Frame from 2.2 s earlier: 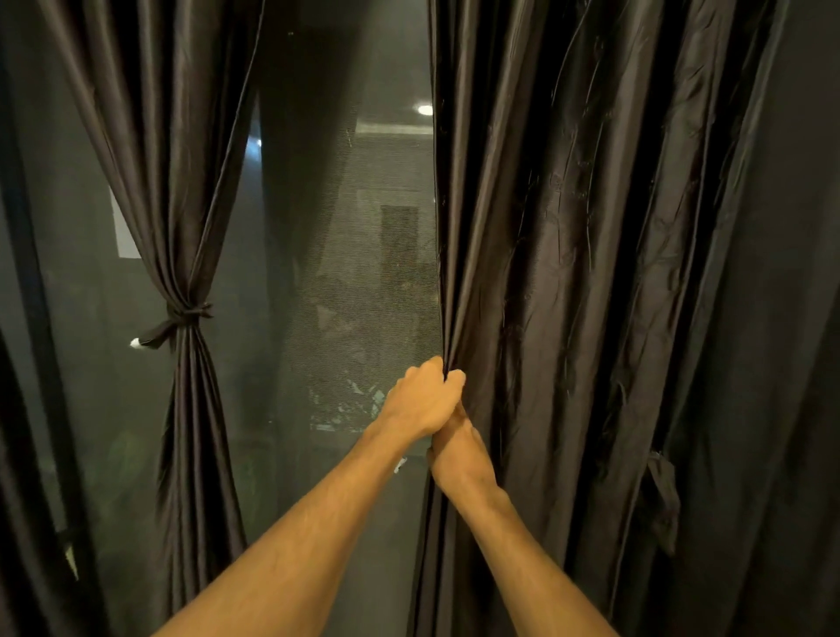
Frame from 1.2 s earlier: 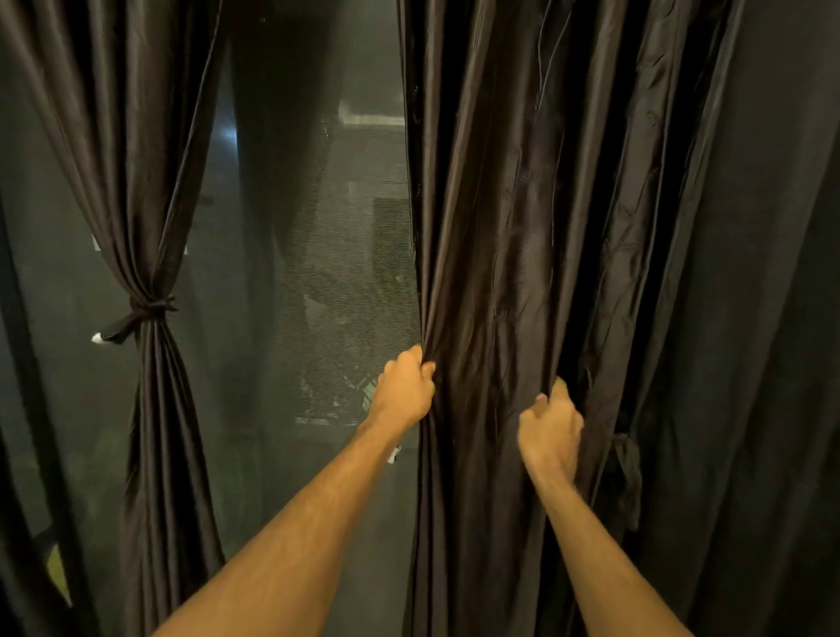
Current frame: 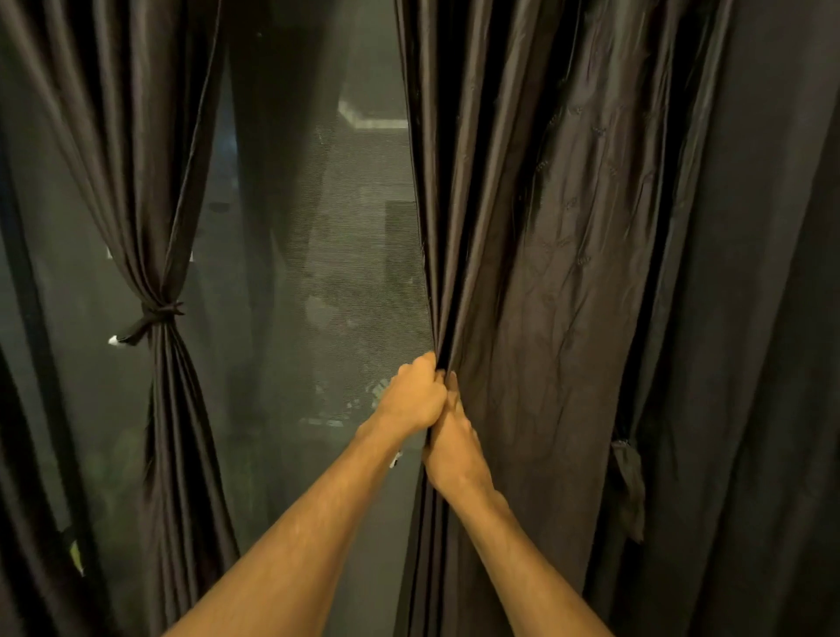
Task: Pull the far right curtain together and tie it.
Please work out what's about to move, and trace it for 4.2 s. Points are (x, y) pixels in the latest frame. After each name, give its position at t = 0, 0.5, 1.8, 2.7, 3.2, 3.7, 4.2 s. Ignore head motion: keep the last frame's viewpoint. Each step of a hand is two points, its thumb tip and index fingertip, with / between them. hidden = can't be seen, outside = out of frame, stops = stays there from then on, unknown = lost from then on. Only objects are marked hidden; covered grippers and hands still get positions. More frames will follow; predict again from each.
shiny dark brown curtain: (512, 315) (503, 322) (481, 312) (470, 310) (483, 313) (488, 312) (480, 305)
brown tie-back strap with white tag: (396, 456) hidden hidden (455, 457) (449, 427) (445, 427) (503, 361)
left hand: (437, 372)/(439, 379) (439, 367)/(435, 374) (479, 365)/(472, 373) (491, 351)/(459, 358) (514, 351)/(493, 375) (515, 357)/(490, 371) (501, 353)/(486, 347)
right hand: (426, 406)/(438, 372) (422, 423)/(438, 376) (453, 405)/(455, 389) (452, 415)/(462, 395) (491, 416)/(468, 384) (511, 394)/(514, 353) (525, 362)/(513, 367)

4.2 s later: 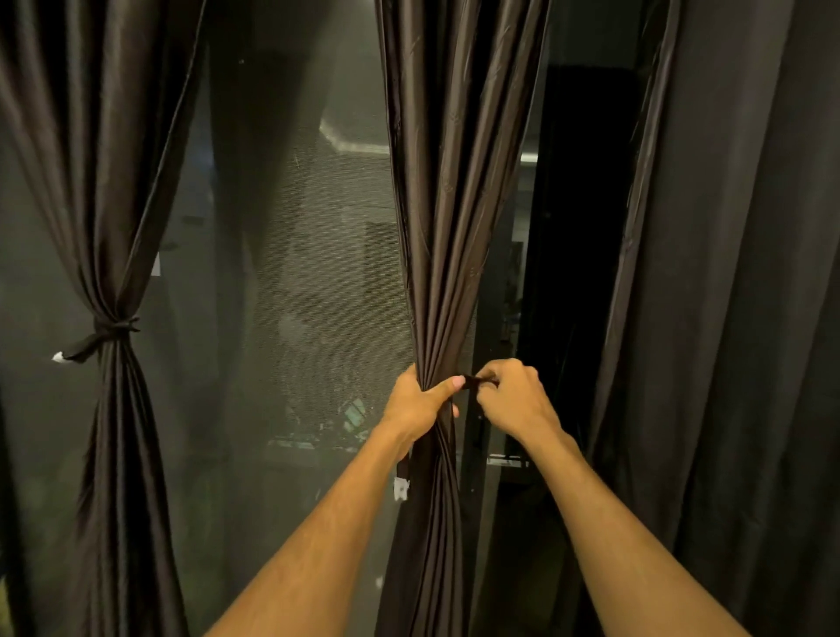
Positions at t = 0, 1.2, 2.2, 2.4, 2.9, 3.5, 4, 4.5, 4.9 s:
shiny dark brown curtain: (441, 331) (445, 346) (447, 347) (449, 343) (451, 342) (454, 341) (452, 343) (451, 341) (450, 337)
brown tie-back strap with white tag: (462, 386) (428, 425) (438, 420) (438, 417) (442, 410) stops
left hand: (460, 378)/(447, 372) (429, 403)/(424, 386) (441, 393)/(435, 406) (444, 394)/(430, 409) (439, 405)/(433, 415) (434, 407)/(433, 409) (432, 416)/(446, 409) (426, 415)/(447, 411) (425, 417)/(447, 413)
right hand: (483, 387)/(472, 392) (434, 423)/(428, 425) (440, 420)/(442, 418) (429, 438)/(440, 417) (444, 421)/(446, 387) (450, 420)/(457, 398) (438, 411)/(446, 404) (448, 401)/(443, 411) (459, 406)/(455, 404)

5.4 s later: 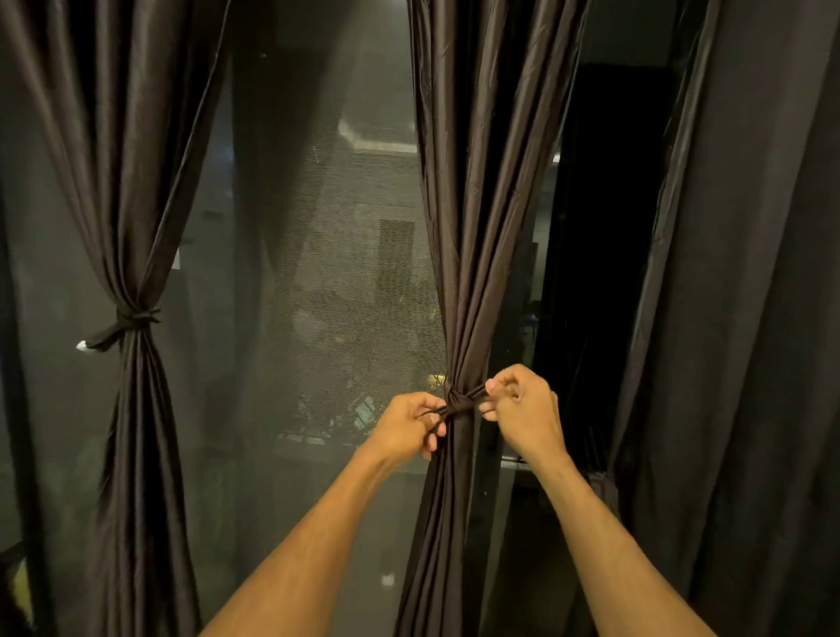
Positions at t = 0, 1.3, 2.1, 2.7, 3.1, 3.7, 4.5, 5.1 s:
matte dark brown curtain: (738, 368) (738, 368) (738, 368) (738, 368) outside outside outside outside
left hand: (431, 415)/(449, 416) (427, 432)/(424, 461) (588, 530)/(577, 525) (635, 478)/(600, 444) (635, 472)/(622, 443) (691, 489)/(673, 478) (647, 467)/(634, 467) (669, 478)/(659, 477)
right hand: (493, 383)/(488, 391) (490, 442)/(491, 450) (689, 567)/(693, 577) (694, 525)/(732, 491) (682, 510)/(687, 471) (646, 518)/(635, 501) (752, 516)/(784, 558) (714, 536)/(716, 475)

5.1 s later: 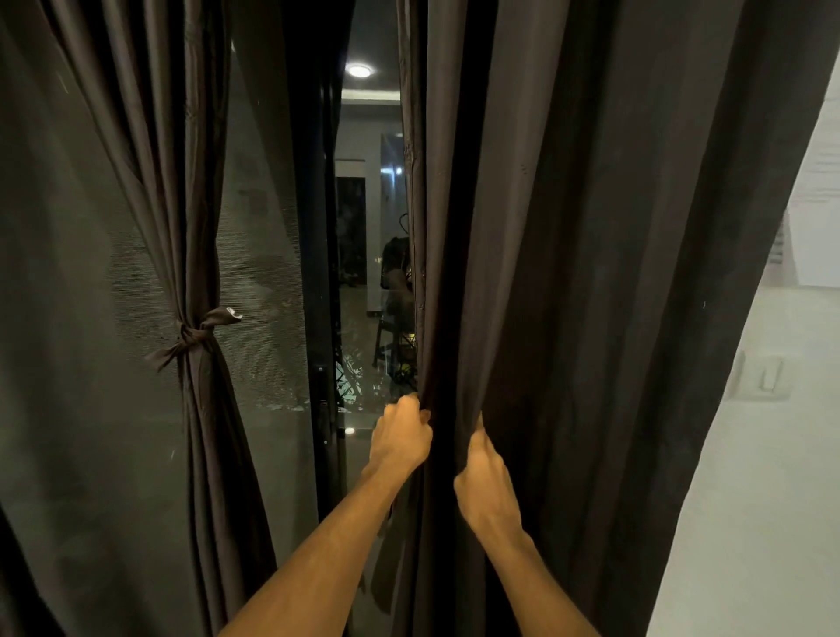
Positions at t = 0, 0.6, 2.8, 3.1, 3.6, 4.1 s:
matte dark brown curtain: (564, 355) (584, 360) (577, 368) (578, 368) (571, 363) (555, 363)
left hand: (423, 411)/(422, 410) (457, 415)/(450, 420) (525, 431)/(514, 442) (516, 434)/(508, 439) (519, 431)/(508, 439) (531, 433)/(522, 431)
right hand: (466, 462)/(478, 404) (438, 466)/(449, 434) (499, 503)/(499, 481) (560, 490)/(575, 460) (596, 463)/(636, 438) (556, 477)/(539, 471)

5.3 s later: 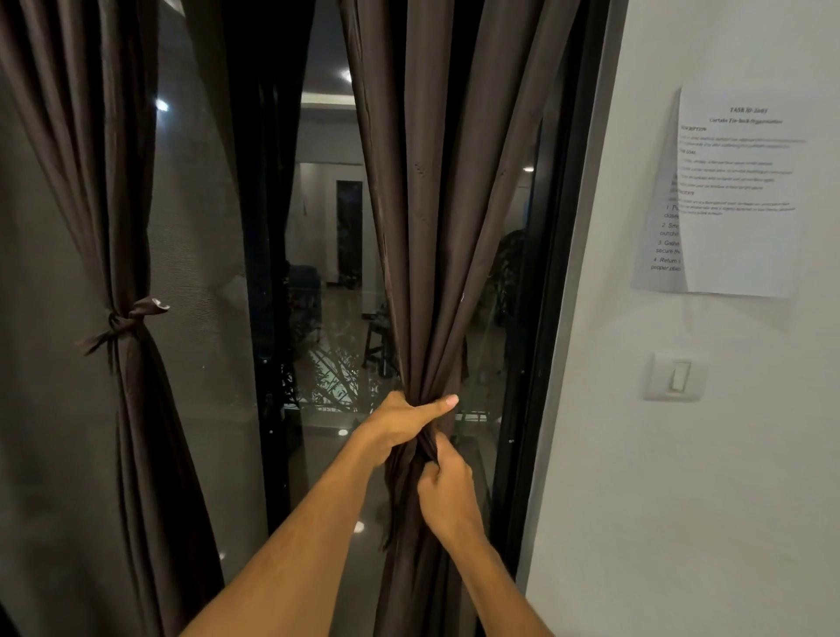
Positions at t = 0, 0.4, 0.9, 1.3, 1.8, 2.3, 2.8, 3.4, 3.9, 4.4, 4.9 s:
plain brown tie-back strap: (392, 493) (398, 495) (456, 429) (456, 425) (434, 444) (413, 448) (416, 464) (427, 456) (429, 454) (436, 452) (428, 446)
left hand: (457, 401)/(437, 401) (459, 403)/(443, 396) (464, 402)/(455, 401) (441, 400)/(425, 397) (451, 400)/(411, 404) (399, 423)/(417, 420) (422, 442)/(418, 432) (431, 421)/(415, 440) (430, 428)/(434, 457) (429, 425)/(435, 445) (427, 434)/(413, 441)
right hand: (432, 464)/(424, 426) (439, 449)/(460, 430) (453, 439)/(459, 406) (461, 417)/(460, 430) (441, 444)/(429, 463) (425, 463)/(418, 480) (431, 458)/(411, 458) (433, 459)/(410, 468) (440, 459)/(423, 482) (448, 453)/(440, 457) (428, 454)/(427, 413)

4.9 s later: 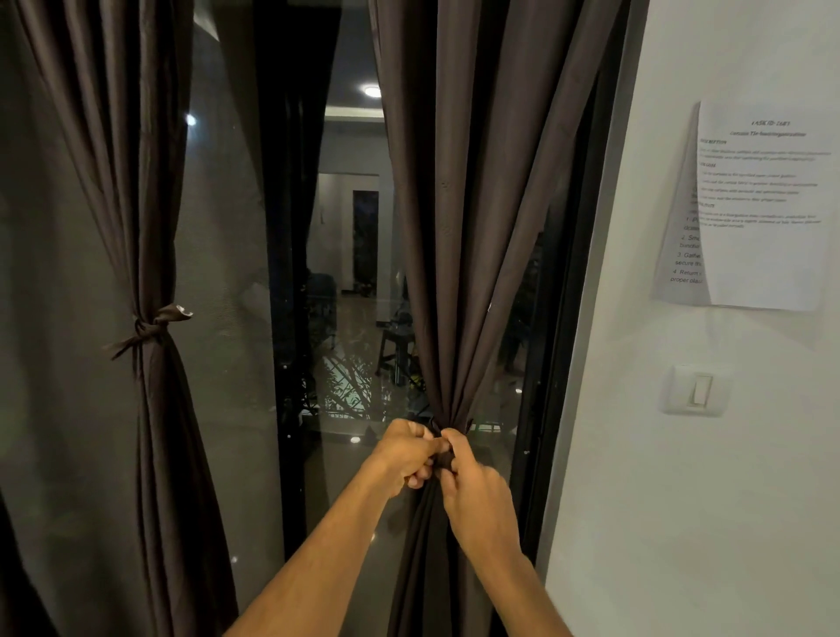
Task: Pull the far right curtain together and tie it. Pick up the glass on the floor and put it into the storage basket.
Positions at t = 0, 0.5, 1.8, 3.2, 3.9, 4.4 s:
plain brown tie-back strap: (444, 454) (443, 453) (449, 452) (447, 432) (445, 426) (445, 426)
left hand: (443, 443)/(429, 449) (448, 444)/(437, 456) (439, 461)/(438, 466) (411, 444)/(415, 445) (383, 505)/(372, 511) (297, 620)/(287, 629)
right hand: (444, 462)/(443, 422) (456, 459)/(461, 445) (479, 451)/(471, 451) (496, 428)/(489, 435) (437, 495)/(435, 503) (369, 587)/(363, 595)

